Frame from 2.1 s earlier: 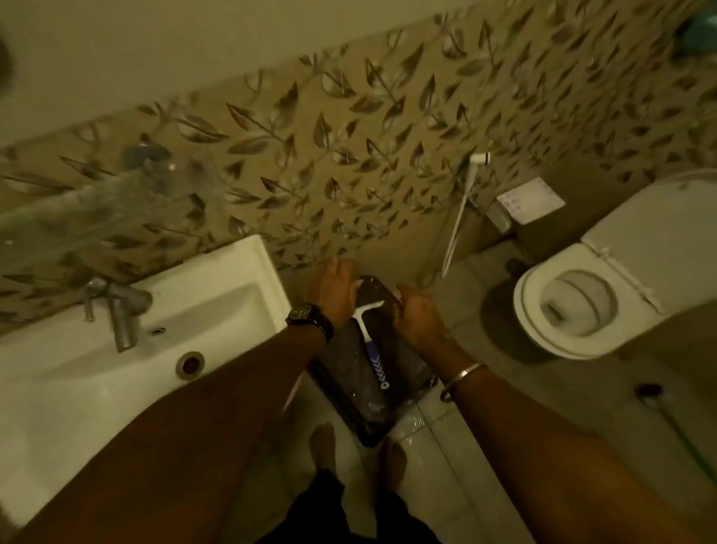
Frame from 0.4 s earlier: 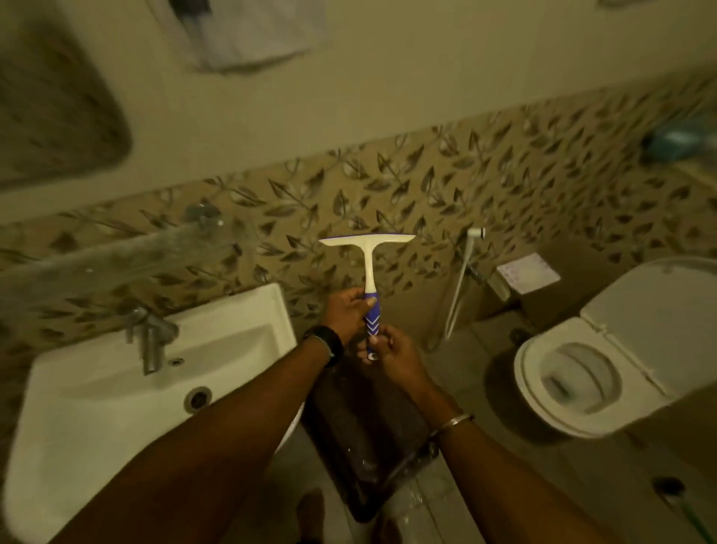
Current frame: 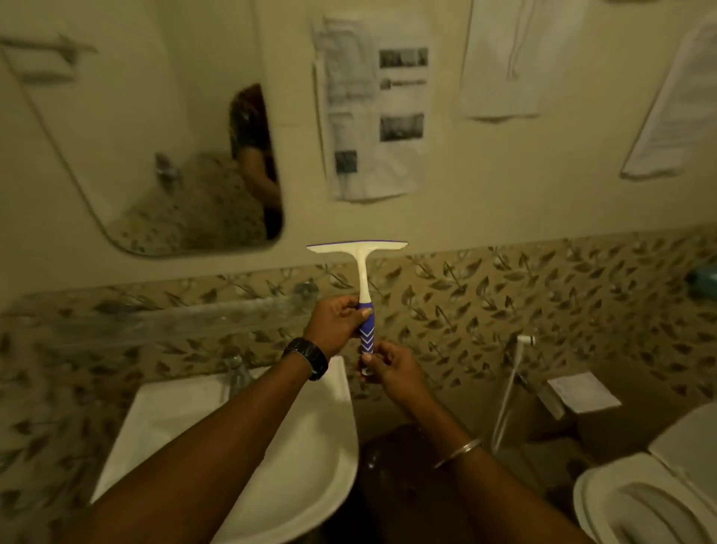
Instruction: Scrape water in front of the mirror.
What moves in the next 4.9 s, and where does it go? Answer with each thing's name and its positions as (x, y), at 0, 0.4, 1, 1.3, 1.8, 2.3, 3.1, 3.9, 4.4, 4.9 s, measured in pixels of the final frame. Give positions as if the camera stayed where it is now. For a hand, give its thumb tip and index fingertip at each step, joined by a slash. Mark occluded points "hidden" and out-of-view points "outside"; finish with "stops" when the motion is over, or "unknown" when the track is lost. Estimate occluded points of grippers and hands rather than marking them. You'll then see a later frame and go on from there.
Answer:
white squeegee with blue handle: (364, 294) (229, 236) (123, 80) (136, 9) outside (155, 13) outside (142, 3) outside (137, 19)
left hand: (365, 315)/(370, 311) (242, 261)/(246, 252) (153, 118)/(159, 107) (170, 57)/(172, 46) (178, 25)/(182, 24) (183, 52)/(186, 47) (174, 22)/(178, 18) (171, 40)/(173, 35) (160, 24)/(163, 22) (164, 53)/(168, 52)
right hand: (365, 355)/(361, 355) (246, 305)/(239, 312) (168, 176)/(163, 187) (184, 119)/(179, 134) (188, 87)/(183, 103) (195, 111)/(191, 126) (189, 87)/(184, 103) (190, 103)/(184, 120) (182, 90)/(177, 108) (186, 117)/(180, 135)

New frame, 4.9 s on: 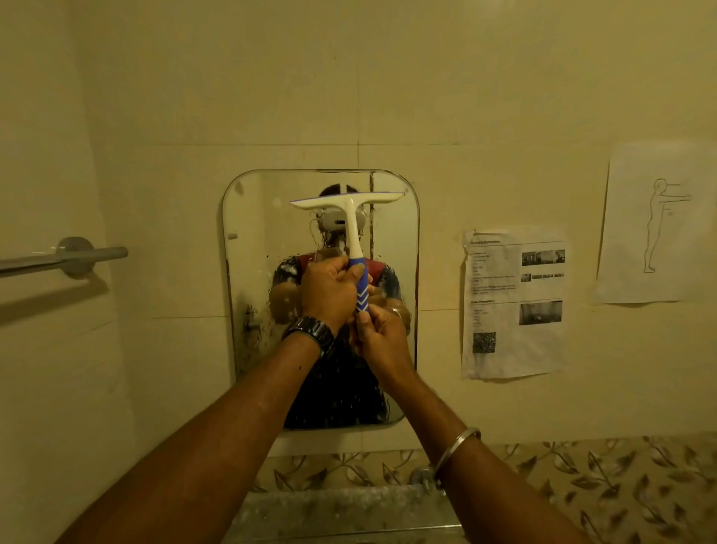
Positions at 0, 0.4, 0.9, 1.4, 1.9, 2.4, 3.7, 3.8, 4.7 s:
white squeegee with blue handle: (355, 249) (360, 258) (365, 235) (377, 240) (377, 270) (376, 255) (340, 231) (334, 244) (310, 266)
left hand: (360, 266)/(359, 263) (364, 275)/(362, 271) (372, 249)/(369, 246) (382, 256)/(378, 253) (383, 286)/(382, 283) (381, 271)/(381, 270) (340, 246)/(344, 247) (337, 258)/(340, 262) (311, 275)/(319, 286)
right hand: (360, 310)/(351, 325) (362, 319)/(354, 334) (373, 293)/(363, 308) (381, 300)/(370, 316) (379, 328)/(371, 345) (376, 314)/(367, 330) (334, 296)/(323, 306) (331, 310)/(320, 319) (313, 327)/(300, 346)

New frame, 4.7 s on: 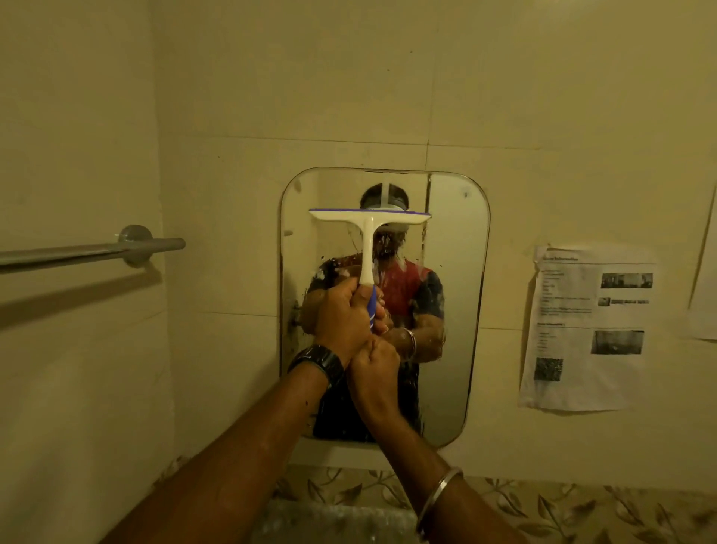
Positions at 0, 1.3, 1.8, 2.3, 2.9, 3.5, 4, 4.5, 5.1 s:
white squeegee with blue handle: (367, 273) (334, 272) (330, 247) (329, 246) (329, 263) (343, 282) (364, 290) (371, 258) (384, 254)
left hand: (369, 282)/(376, 294) (337, 287)/(345, 291) (333, 261)/(343, 267) (331, 257)/(343, 264) (330, 275)/(341, 280) (353, 287)/(358, 298) (370, 299)/(377, 304) (379, 269)/(388, 273) (394, 258)/(400, 267)
right hand: (364, 337)/(352, 357) (333, 325)/(320, 352) (330, 302)/(315, 329) (330, 301)/(315, 327) (334, 320)/(322, 348) (353, 338)/(343, 367) (372, 346)/(359, 372) (385, 314)/(374, 339) (399, 306)/(389, 333)

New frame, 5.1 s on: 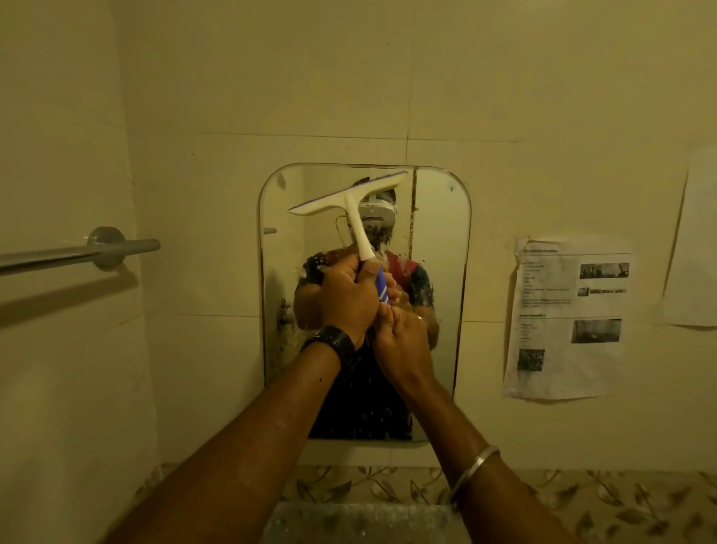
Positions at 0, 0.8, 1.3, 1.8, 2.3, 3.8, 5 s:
white squeegee with blue handle: (366, 250) (402, 278) (411, 252) (435, 244) (428, 278) (402, 294) (364, 310)
left hand: (376, 255)/(382, 263) (414, 289)/(416, 297) (421, 262)/(426, 272) (439, 252)/(437, 264) (431, 287)/(434, 295) (407, 304)/(409, 311) (369, 323)/(373, 329)
right hand: (382, 303)/(373, 330) (409, 336)/(395, 359) (419, 312)/(403, 329) (429, 301)/(405, 319) (412, 338)/(388, 352) (394, 355)/(375, 370) (361, 370)/(347, 390)

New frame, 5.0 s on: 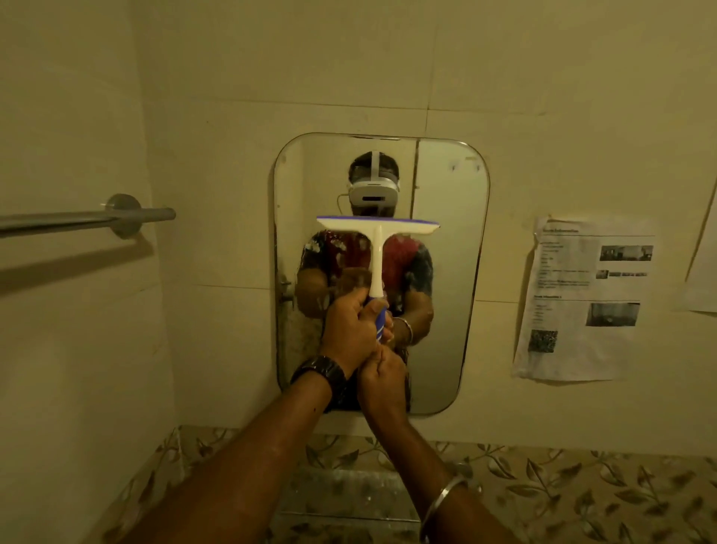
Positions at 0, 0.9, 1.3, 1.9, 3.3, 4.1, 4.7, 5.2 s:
white squeegee with blue handle: (376, 286) (342, 288) (331, 263) (322, 256) (372, 268) (414, 293) (439, 282) (413, 340)
left hand: (381, 298)/(385, 304) (346, 300)/(354, 308) (335, 277)/(345, 283) (325, 268)/(338, 276) (380, 278)/(385, 286) (420, 307)/(419, 313) (444, 296)/(444, 300) (415, 355)/(417, 360)
right hand: (371, 344)/(358, 363) (347, 343)/(334, 372) (338, 317)/(325, 347) (334, 309)/(325, 339) (384, 324)/(372, 349) (406, 352)/(392, 373) (421, 340)/(407, 356) (393, 399)/(380, 413)

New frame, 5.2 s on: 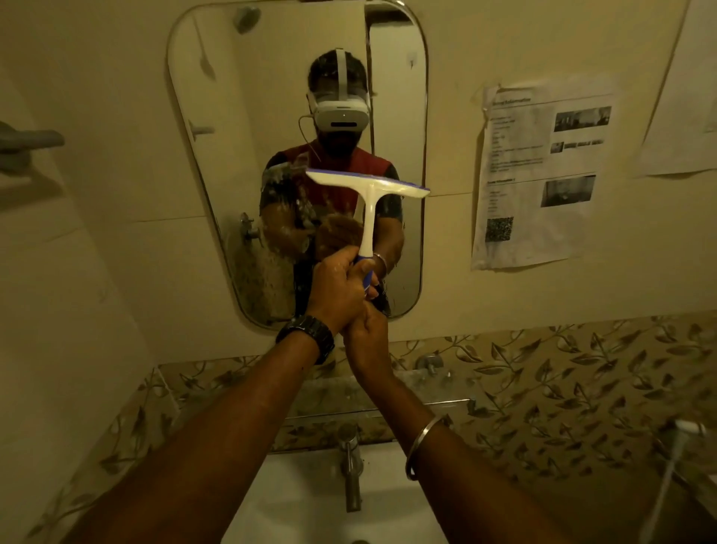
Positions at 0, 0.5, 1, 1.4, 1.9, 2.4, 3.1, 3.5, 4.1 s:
white squeegee with blue handle: (366, 246) (370, 212) (352, 267) (360, 128) (330, 207) (328, 239) (301, 221) (292, 220) (261, 214)
left hand: (368, 260)/(371, 265) (369, 230)/(372, 236) (352, 283)/(358, 285) (358, 147)/(360, 157) (332, 222)/(338, 228) (328, 253)/(336, 259) (304, 237)/(313, 239) (293, 233)/(307, 240) (267, 230)/(281, 233)
right hand: (354, 307)/(343, 321) (354, 277)/(340, 289) (342, 330)/(332, 346) (344, 213)/(331, 224) (326, 272)/(314, 290) (328, 304)/(319, 321) (310, 285)/(302, 302) (307, 281)/(296, 304) (287, 270)/(284, 294)

